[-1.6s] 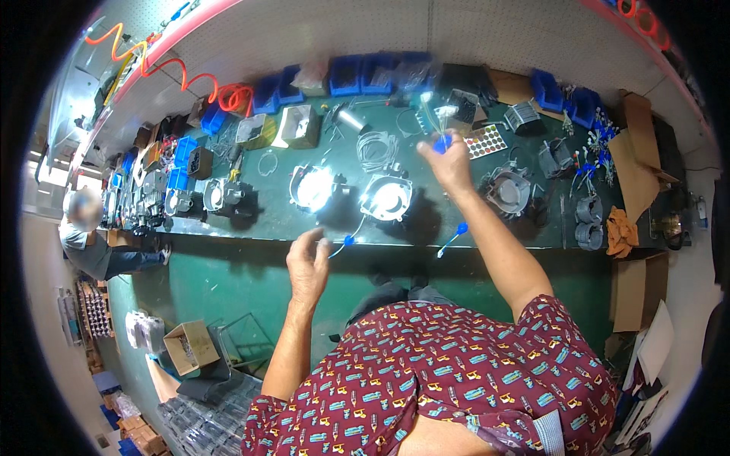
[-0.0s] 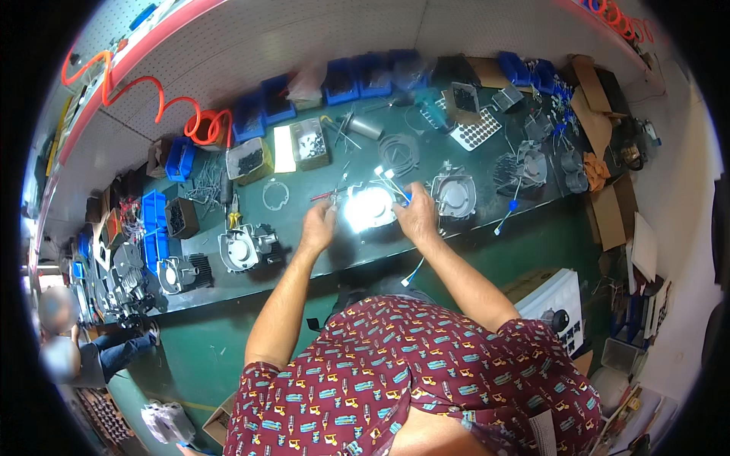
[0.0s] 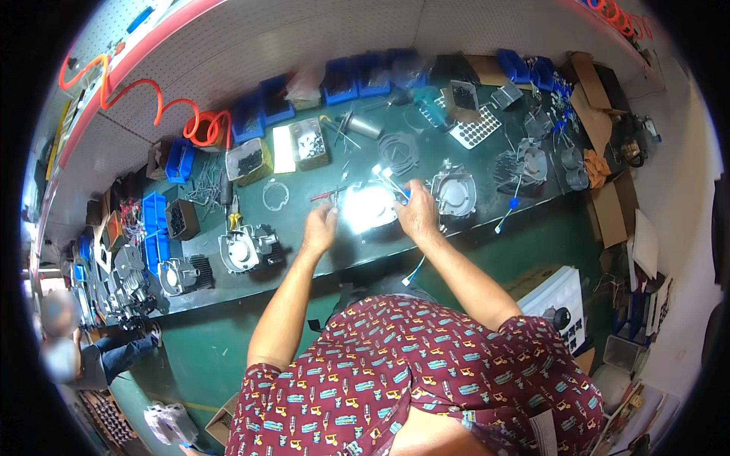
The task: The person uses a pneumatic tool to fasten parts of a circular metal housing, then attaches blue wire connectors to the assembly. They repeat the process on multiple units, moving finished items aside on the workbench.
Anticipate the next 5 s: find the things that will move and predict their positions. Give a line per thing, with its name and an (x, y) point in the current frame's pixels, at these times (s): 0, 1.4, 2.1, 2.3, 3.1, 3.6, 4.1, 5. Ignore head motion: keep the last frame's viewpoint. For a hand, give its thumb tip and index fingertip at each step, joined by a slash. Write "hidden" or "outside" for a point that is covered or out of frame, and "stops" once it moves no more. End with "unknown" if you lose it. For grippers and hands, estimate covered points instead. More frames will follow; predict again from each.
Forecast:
sensor wire with blue tag and white connector: (332, 202) (340, 227) (328, 254) (345, 223) (330, 269) (319, 249) (316, 230) (344, 261)
sensor wire with blue tag and white connector: (405, 195) (403, 211) stops
left hand: (334, 210)/(337, 208) (346, 221)/(349, 229) (350, 223)/(351, 233) (349, 224)/(347, 228) (353, 222)/(353, 228) (356, 220)/(353, 220) (355, 221)/(349, 221) (353, 224)/(359, 227)
right hand: (397, 203)/(409, 190) (396, 214)/(402, 206) stops

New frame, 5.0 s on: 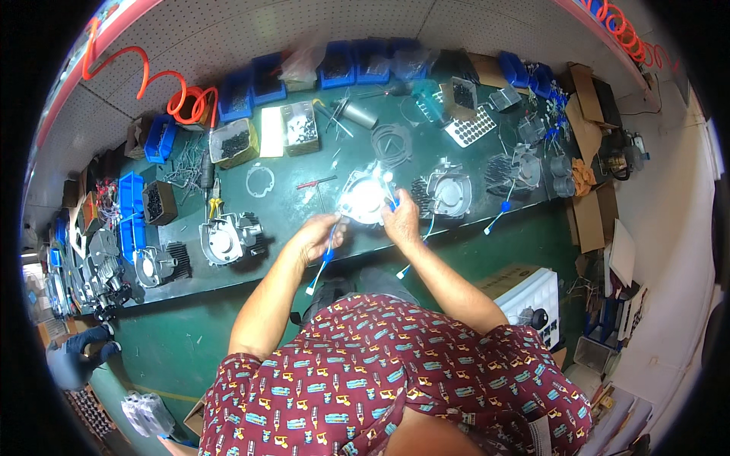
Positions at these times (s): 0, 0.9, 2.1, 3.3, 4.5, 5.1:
sensor wire with blue tag and white connector: (328, 255) (338, 230) (299, 213) hidden (342, 255) (342, 255)
sensor wire with blue tag and white connector: (394, 203) (399, 199) (384, 195) (291, 244) (208, 282) (220, 291)
left hand: (340, 217)/(345, 220) (344, 232)/(337, 218) (296, 224)/(301, 230) (294, 255)/(304, 255) (211, 264)/(217, 256) (219, 265)/(225, 260)
right hand: (386, 206)/(392, 197) (391, 203)/(397, 197) (378, 200)/(386, 191) (281, 253)/(273, 233) (264, 222)/(271, 205) (261, 225)/(266, 208)

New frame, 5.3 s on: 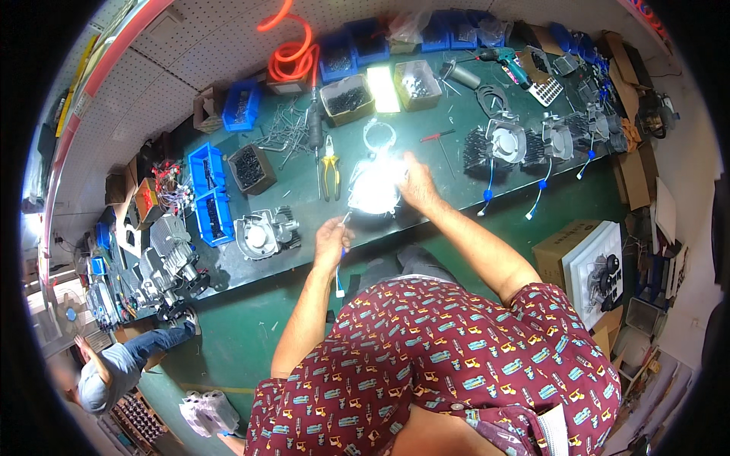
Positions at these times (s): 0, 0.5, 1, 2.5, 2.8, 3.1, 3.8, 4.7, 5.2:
sensor wire with blue tag and white connector: (342, 253) (343, 252) (343, 256) (355, 248) (349, 218) (353, 219) (360, 209) (335, 236) (346, 227)
left hand: (342, 223)/(347, 218) (342, 213)/(352, 219) (349, 218)/(355, 227) (351, 210)/(352, 215) (356, 212)/(353, 217) (358, 215)/(351, 215) (361, 208)/(359, 215) (355, 235)/(338, 216) (347, 243)/(357, 245)

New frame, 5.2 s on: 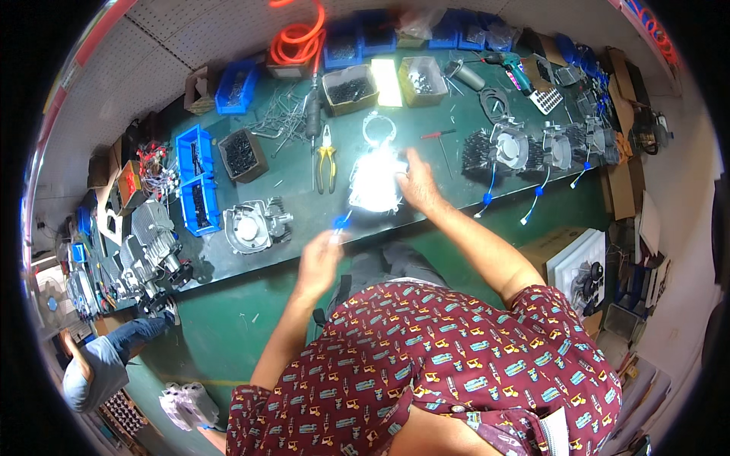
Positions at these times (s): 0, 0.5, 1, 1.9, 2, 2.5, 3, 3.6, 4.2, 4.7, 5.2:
sensor wire with blue tag and white connector: (341, 222) (354, 214) (364, 219) (350, 243) stops
sensor wire with blue tag and white connector: hidden hidden hidden (360, 256) (294, 244) (219, 245) (236, 241) (233, 259) (235, 261) (239, 260) (240, 269)
left hand: (343, 239)/(352, 242) (356, 230)/(363, 233) (371, 233)/(372, 235) (306, 220)/(316, 207) (264, 222)/(272, 210) (223, 244)/(225, 241) (240, 237)/(242, 238) (243, 233)/(244, 238) stops
right hand: (398, 173)/(401, 154) (398, 170)/(401, 150) (392, 167)/(394, 149) (326, 259)/(313, 214) (301, 272)/(290, 220) (280, 209)/(283, 182) (275, 206)/(273, 181) (274, 207)/(269, 182) stops

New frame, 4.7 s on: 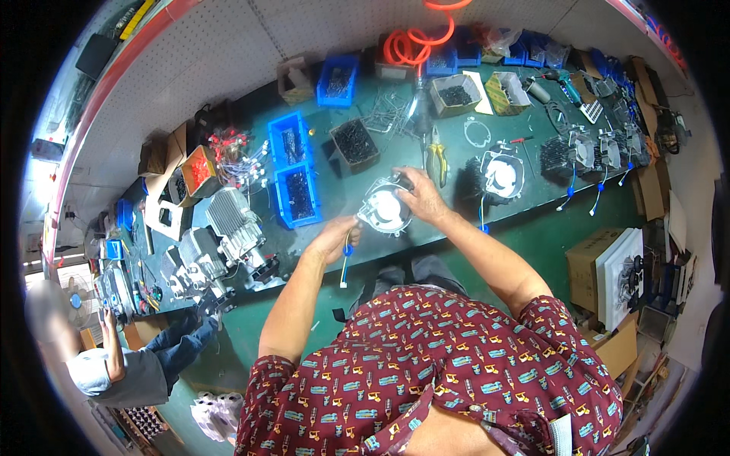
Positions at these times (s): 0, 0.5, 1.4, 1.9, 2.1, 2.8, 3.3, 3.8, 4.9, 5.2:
sensor wire with blue tag and white connector: (348, 250) (345, 260) (345, 228) (347, 230) (345, 230) (348, 230) (346, 256) (346, 259) (334, 244) (367, 250)
left hand: (358, 218)/(360, 228) (352, 225)/(356, 230) (350, 222)/(349, 227) (352, 225)/(350, 228) (356, 229)/(356, 232) (359, 231)/(357, 231) (361, 227)/(358, 229) (360, 226)/(363, 229) (328, 258)/(327, 256) (359, 258)/(361, 264)

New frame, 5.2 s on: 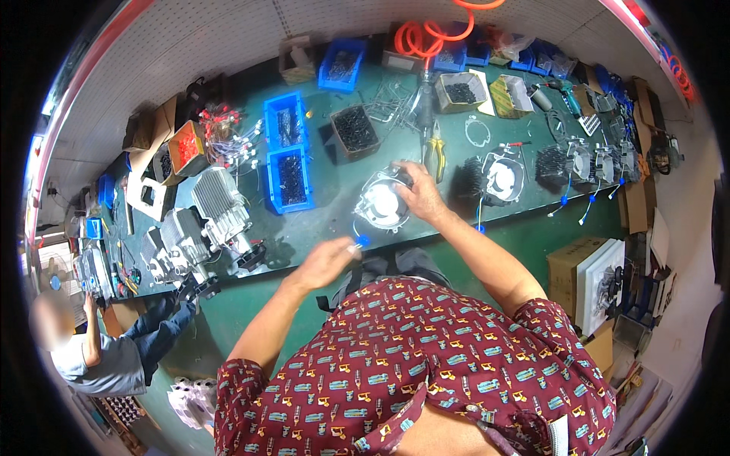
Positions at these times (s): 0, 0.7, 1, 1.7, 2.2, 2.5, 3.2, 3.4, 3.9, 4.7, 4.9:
finned circular metal housing: (384, 199) (386, 199) (386, 201) (388, 201) (405, 204) (439, 215) (546, 244) hidden hidden hidden hidden
sensor wire with blue tag and white connector: (362, 242) (372, 246) (318, 212) (369, 246) (329, 222) (289, 228) hidden hidden hidden hidden hidden
long metal wrench: hidden hidden hidden hidden hidden hidden hidden hidden (629, 166) (629, 168) (658, 161)
left hand: (353, 250)/(353, 256) (363, 256)/(362, 262) (308, 219)/(309, 224) (365, 263)/(361, 269) (319, 242)/(323, 238) (289, 246)/(272, 232) (576, 244)/(579, 247) (583, 228)/(587, 231) (588, 216)/(587, 216) (616, 195)/(614, 189) (632, 176)/(635, 157)
right hand: (395, 189)/(396, 165) (394, 188)/(395, 164) (392, 189)/(391, 165) (393, 187)/(393, 163) (384, 187)/(383, 163) (389, 196)/(396, 153) (532, 275)/(531, 272) (543, 273)/(542, 270) (606, 229)/(604, 228) (612, 177)/(610, 179) (637, 176)/(636, 176)

